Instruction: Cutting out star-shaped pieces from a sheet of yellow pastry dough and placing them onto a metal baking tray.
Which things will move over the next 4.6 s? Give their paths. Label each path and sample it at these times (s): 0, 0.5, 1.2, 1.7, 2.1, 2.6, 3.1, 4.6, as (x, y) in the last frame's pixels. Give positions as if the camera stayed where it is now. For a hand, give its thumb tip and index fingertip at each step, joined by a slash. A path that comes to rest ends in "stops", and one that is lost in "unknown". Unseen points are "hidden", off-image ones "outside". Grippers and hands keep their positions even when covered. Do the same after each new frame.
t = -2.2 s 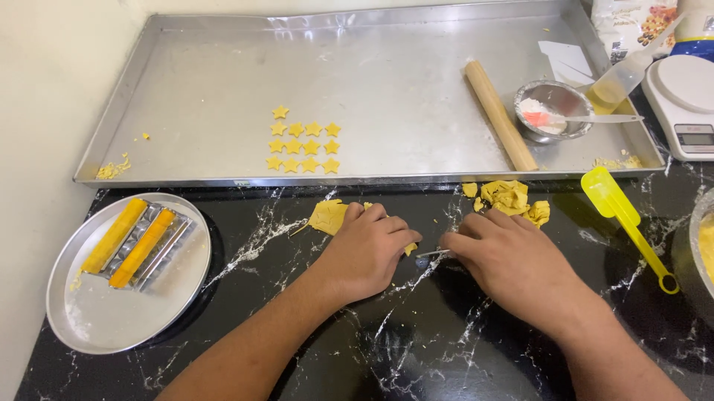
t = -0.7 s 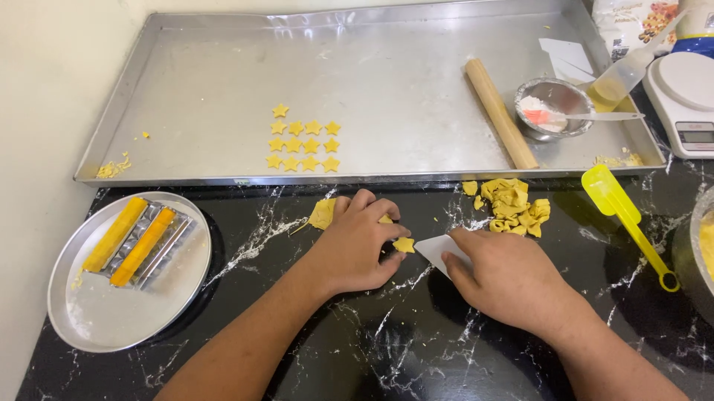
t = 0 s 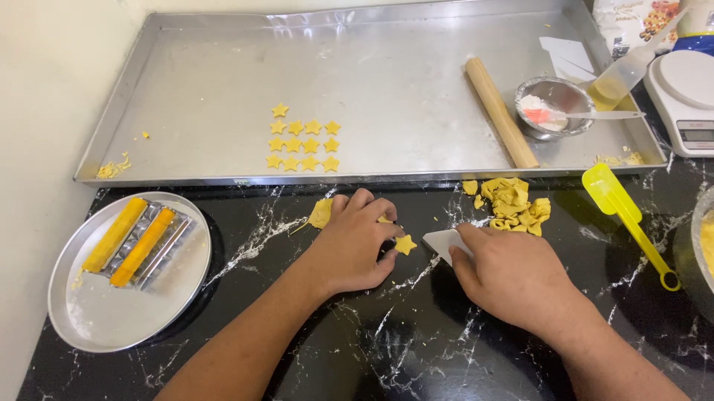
white plastic dough scraper: (451, 245) (445, 253) (445, 254) (438, 256) (430, 255) (435, 249) (428, 254) (479, 233)
left hand: (391, 258)/(399, 239) (400, 263)/(393, 242) (399, 262)/(395, 241) (400, 262)/(389, 242) (400, 261)/(387, 243) (396, 259)/(394, 245) (395, 259)/(395, 244) (386, 239)/(387, 235)
right hand: (454, 254)/(470, 247) (447, 265)/(460, 253) (449, 264)/(457, 248) (441, 267)/(453, 255) (437, 264)/(449, 259) (450, 263)/(454, 249) (446, 265)/(442, 249) (410, 271)/(407, 238)

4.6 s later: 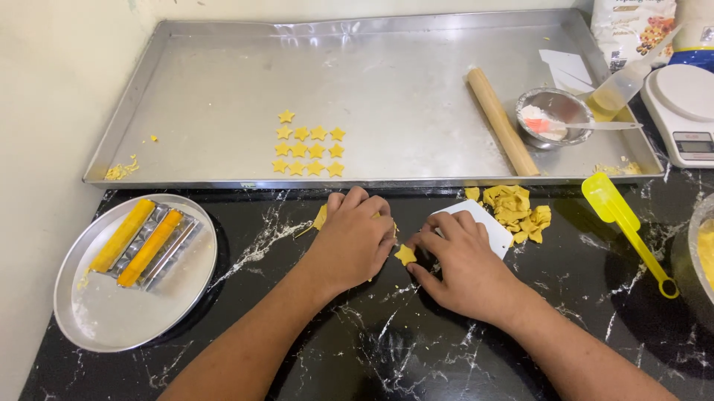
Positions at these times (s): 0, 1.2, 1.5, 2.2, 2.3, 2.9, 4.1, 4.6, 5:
white plastic dough scraper: (475, 227) (475, 227) (475, 227) (475, 227) (475, 227) (475, 227) (465, 237) (458, 243) (454, 245)
yellow dough star: (405, 255) (384, 214) (322, 118) (317, 121) (315, 122) stops
ragged yellow dough sheet: (321, 217) (321, 217) (321, 217) (321, 217) (321, 217) (321, 217) (352, 222) (356, 225) (374, 225)
left hand: (390, 241)/(391, 237) (388, 216)/(389, 207) (320, 120)/(322, 114) (315, 121)/(314, 119) (315, 122)/(313, 120) (315, 120)/(310, 114) (347, 242)/(335, 210) (362, 242)/(355, 211) (369, 237)/(365, 205)
right hand: (414, 273)/(410, 241) (419, 257)/(427, 212) (424, 265)/(422, 231) (424, 275)/(420, 243) (427, 276)/(419, 244) (424, 268)/(419, 238) (452, 250)/(464, 202) (447, 255)/(449, 208) (444, 254)/(443, 211)

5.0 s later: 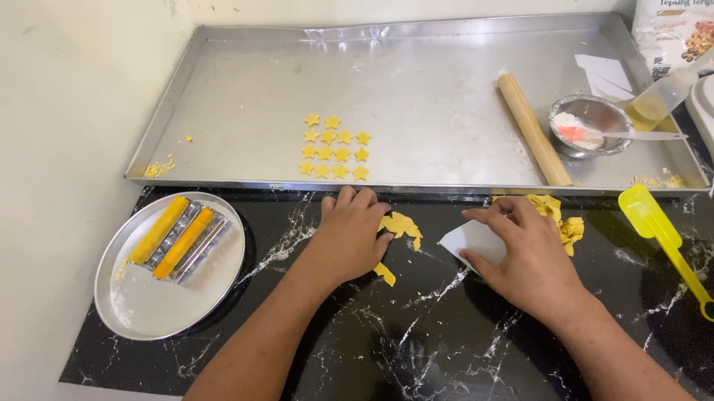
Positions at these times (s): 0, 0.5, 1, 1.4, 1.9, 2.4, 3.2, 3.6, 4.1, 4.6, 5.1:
white plastic dough scraper: (476, 245) (466, 228) (409, 221) (414, 224) (437, 233) (460, 214) (475, 234) (477, 241) (459, 251) (452, 251) (465, 254)
ragged yellow dough sheet: (394, 225) (386, 225) (373, 225) (375, 226) (393, 224) (391, 230) (429, 252) (418, 248) stops
left hand: (389, 237)/(385, 205) (365, 220)/(364, 201) (352, 214)/(352, 219) (358, 214)/(353, 216) (389, 234)/(387, 202) (374, 228)/(382, 218) (427, 238)/(420, 226) (411, 229)/(404, 220) stops
right hand: (465, 257)/(465, 213) (455, 219)/(462, 182) (406, 224)/(417, 215) (411, 225)/(424, 219) (426, 216)/(445, 205) (455, 201)/(465, 191) (478, 239)/(492, 223) (473, 251)/(487, 231) (455, 258)/(474, 252) (453, 261)/(468, 252) (471, 262)/(483, 250)

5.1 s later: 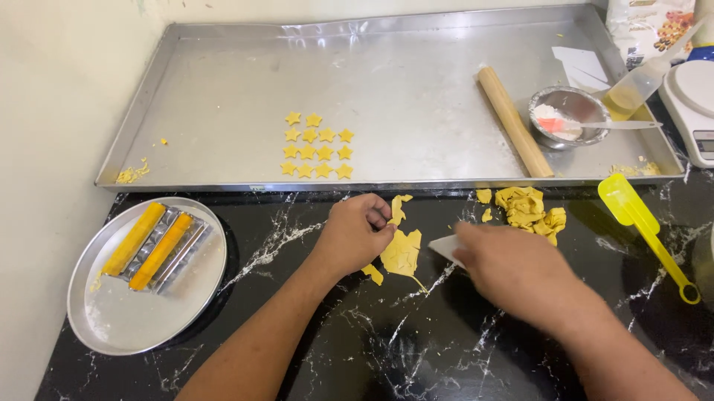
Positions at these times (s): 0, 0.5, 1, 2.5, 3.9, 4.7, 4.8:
white plastic dough scraper: (451, 250) (478, 234) (494, 215) stops
ragged yellow dough sheet: (400, 248) (402, 238) (408, 234) (406, 236) (409, 240) (420, 227) (421, 229)
left hand: (394, 228)/(387, 219) (396, 216)/(390, 208) (414, 244)/(399, 215) (416, 255)/(412, 223) (411, 240)/(411, 218) (412, 222)/(396, 217) (417, 224)/(400, 219)
right hand: (457, 255)/(469, 244) (455, 243)/(484, 182) (432, 248)/(432, 244) (435, 260)/(430, 250) (447, 240)/(442, 221) (438, 238)/(433, 227) (438, 239)/(434, 229)

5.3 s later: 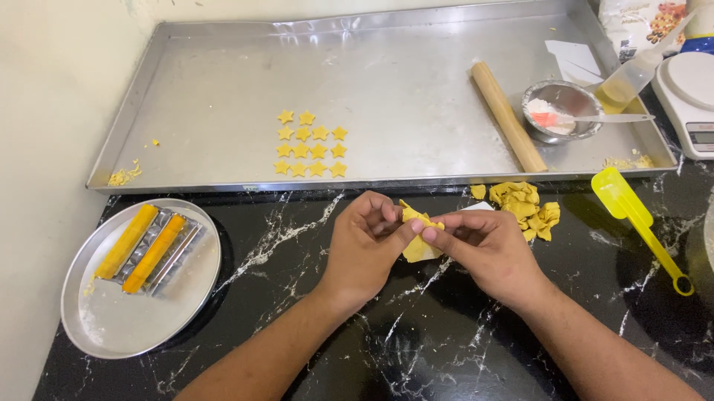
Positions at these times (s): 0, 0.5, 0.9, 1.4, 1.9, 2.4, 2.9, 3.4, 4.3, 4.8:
ragged yellow dough sheet: (418, 231) (417, 230) (417, 229) (417, 222) (416, 229) (410, 219) (405, 222) (387, 210) (380, 206) (380, 206)
left hand: (417, 225)/(397, 226) (415, 223)/(394, 220) (414, 220)/(394, 220) (410, 223)/(389, 211) (417, 233)/(399, 206) (425, 240)/(401, 200) (419, 245)/(404, 191) (403, 230)/(380, 185) (415, 241)/(413, 221) (415, 246)/(414, 215)
right hand: (430, 236)/(423, 232) (435, 234)/(426, 226) (431, 231)/(424, 225) (438, 230)/(430, 221) (434, 237)/(422, 229) (440, 232)/(427, 220) (432, 242)/(422, 235) (447, 227)/(435, 220) stops

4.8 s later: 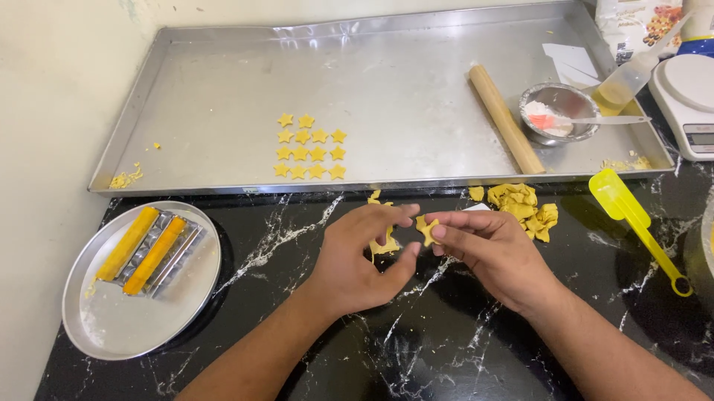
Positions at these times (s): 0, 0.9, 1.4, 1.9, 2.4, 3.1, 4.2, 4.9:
left hand: (415, 247)/(414, 216) (406, 228)/(409, 228) (415, 240)/(414, 221) (419, 247)/(420, 227) (420, 244)/(416, 231) (422, 242)/(422, 231) (422, 240)/(427, 231) (414, 239)/(419, 222)
right hand: (445, 233)/(429, 221) (436, 250)/(458, 210) (442, 246)/(461, 210) (442, 251)/(461, 218) (437, 247)/(454, 221) (436, 251)/(455, 215) (444, 240)/(451, 200) (448, 234)/(434, 235)

